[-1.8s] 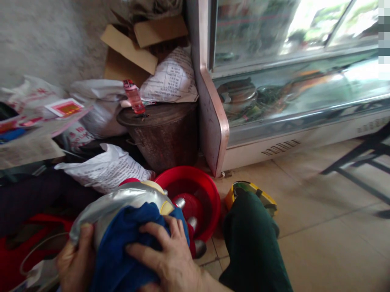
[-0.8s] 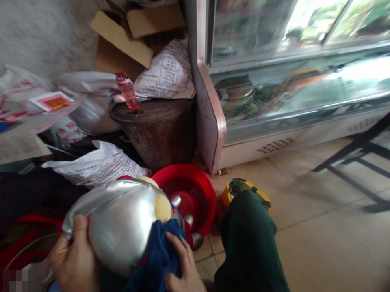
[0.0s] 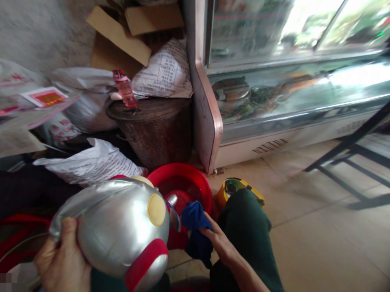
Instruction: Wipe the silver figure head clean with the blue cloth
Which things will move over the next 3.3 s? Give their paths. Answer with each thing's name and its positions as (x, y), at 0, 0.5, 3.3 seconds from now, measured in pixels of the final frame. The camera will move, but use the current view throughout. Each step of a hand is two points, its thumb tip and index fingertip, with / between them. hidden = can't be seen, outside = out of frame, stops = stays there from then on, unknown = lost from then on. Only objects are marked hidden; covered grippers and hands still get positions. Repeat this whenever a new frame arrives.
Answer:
silver and red plush figure: (119, 230) (119, 229) (115, 247)
blue cloth: (196, 230) (177, 242) (90, 209)
left hand: (76, 215)/(71, 213) (82, 214)/(76, 211) (91, 219)/(103, 214)
right hand: (197, 226)/(196, 213) (182, 261)/(177, 229) (103, 197)/(108, 201)

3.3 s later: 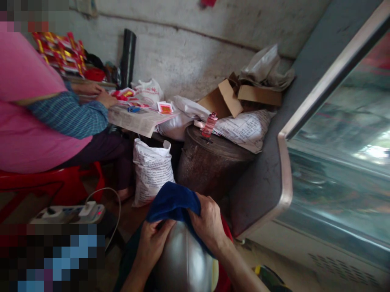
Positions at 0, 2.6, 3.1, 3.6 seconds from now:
silver and red plush figure: (183, 255) (237, 257) (219, 236) (206, 221)
blue cloth: (175, 204) (262, 282) (257, 264) (252, 247)
left hand: (177, 215)/(177, 215) (241, 211)/(223, 210) unknown
right hand: (188, 202)/(187, 208) (267, 271)/(258, 264) unknown

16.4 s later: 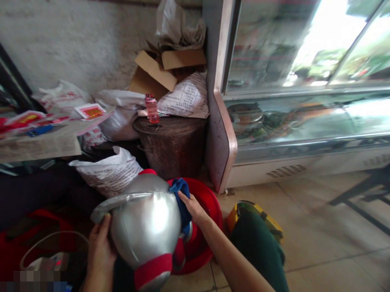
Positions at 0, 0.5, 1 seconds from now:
silver and red plush figure: (146, 223) (142, 221) (139, 220)
blue cloth: (182, 203) (161, 205) (149, 229)
right hand: (177, 190)/(174, 196) (154, 226)/(155, 202) (155, 240)/(156, 204)

